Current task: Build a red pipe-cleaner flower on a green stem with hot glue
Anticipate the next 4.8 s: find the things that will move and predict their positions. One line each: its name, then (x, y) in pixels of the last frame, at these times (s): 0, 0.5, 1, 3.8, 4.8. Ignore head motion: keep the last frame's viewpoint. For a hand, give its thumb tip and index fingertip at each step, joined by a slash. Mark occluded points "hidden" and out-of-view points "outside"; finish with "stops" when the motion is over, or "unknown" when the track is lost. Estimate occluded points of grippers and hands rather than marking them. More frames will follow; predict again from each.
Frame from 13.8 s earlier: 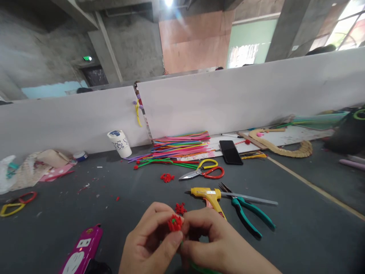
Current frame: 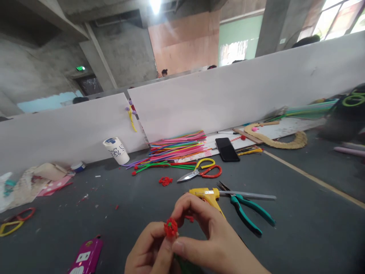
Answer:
red pipe-cleaner flower on green stem: (171, 228) (175, 229) (172, 222) (172, 254) (173, 251)
yellow hot glue gun: (208, 194) (208, 194) (208, 194) hidden (197, 269)
right hand: (173, 245)/(177, 227) (175, 239)/(174, 237) (176, 228)/(177, 229) unknown

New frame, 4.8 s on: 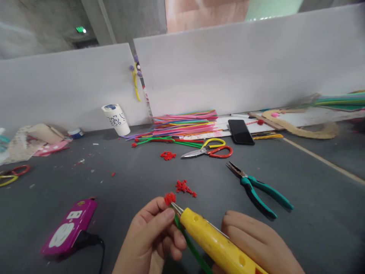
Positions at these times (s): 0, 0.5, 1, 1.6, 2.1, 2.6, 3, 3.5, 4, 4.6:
red pipe-cleaner flower on green stem: (177, 221) (177, 221) (168, 217) (169, 220) (164, 219) (163, 214) (170, 215) (173, 220) (175, 224) (176, 228)
yellow hot glue gun: (224, 248) (224, 247) (240, 198) (221, 180) stops
left hand: (179, 209)/(174, 211) (179, 209)/(175, 212) (172, 197)/(168, 206) (168, 194)/(166, 202) (164, 194)/(162, 203) (162, 189)/(160, 198) (170, 191)/(170, 202) (173, 197)/(172, 208) (177, 204)/(176, 211) (181, 207)/(177, 213)
right hand: (212, 244)/(236, 270) (211, 245)/(238, 269) (224, 207)/(222, 210) (215, 181)/(220, 180) (185, 188)/(184, 179) (189, 193)/(190, 187) (184, 189)/(184, 181) (189, 190)/(180, 189) (182, 201)/(182, 210) (181, 196)/(183, 207)

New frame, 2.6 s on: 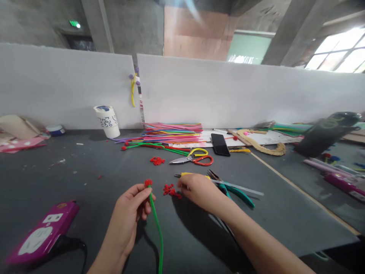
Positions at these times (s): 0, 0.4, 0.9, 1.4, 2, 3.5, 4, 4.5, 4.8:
red pipe-cleaner flower on green stem: (154, 211) (160, 212) (164, 215) (166, 217) (167, 220) (168, 211) (170, 212) (170, 221) (170, 226)
left hand: (154, 188)/(152, 197) (162, 191)/(161, 201) (165, 195)/(163, 205) (169, 200)/(167, 206) (171, 203)/(168, 208) unknown
right hand: (176, 195)/(177, 189) (171, 192)/(171, 184) (177, 190)/(170, 190) (172, 198)/(172, 204) (172, 194)/(173, 203) (193, 226)/(175, 220) (187, 223)/(176, 222) (186, 207)/(176, 208) (180, 206)/(170, 210)

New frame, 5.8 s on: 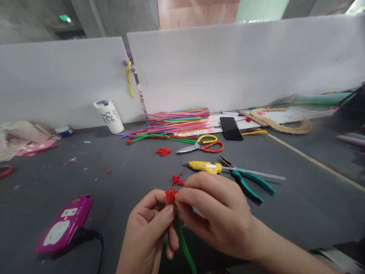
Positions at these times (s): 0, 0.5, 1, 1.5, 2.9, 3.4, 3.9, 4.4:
red pipe-cleaner flower on green stem: (177, 222) (179, 223) (178, 222) (167, 218) (163, 212) (163, 217) stops
yellow hot glue gun: (208, 167) (208, 167) (208, 167) (203, 167) (233, 212) (220, 229) stops
left hand: (181, 200)/(175, 209) (182, 203)/(175, 210) (184, 202)/(175, 208) (168, 197)/(170, 206) (161, 198)/(157, 197) (160, 200)/(159, 195) (159, 202)/(162, 196) (162, 200)/(162, 195)
right hand: (182, 200)/(180, 208) (182, 199)/(179, 207) (180, 199)/(178, 205) (199, 172)/(209, 185) (210, 225)/(220, 235) (203, 243)/(228, 251) (201, 242)/(227, 248) (196, 232)/(224, 243)

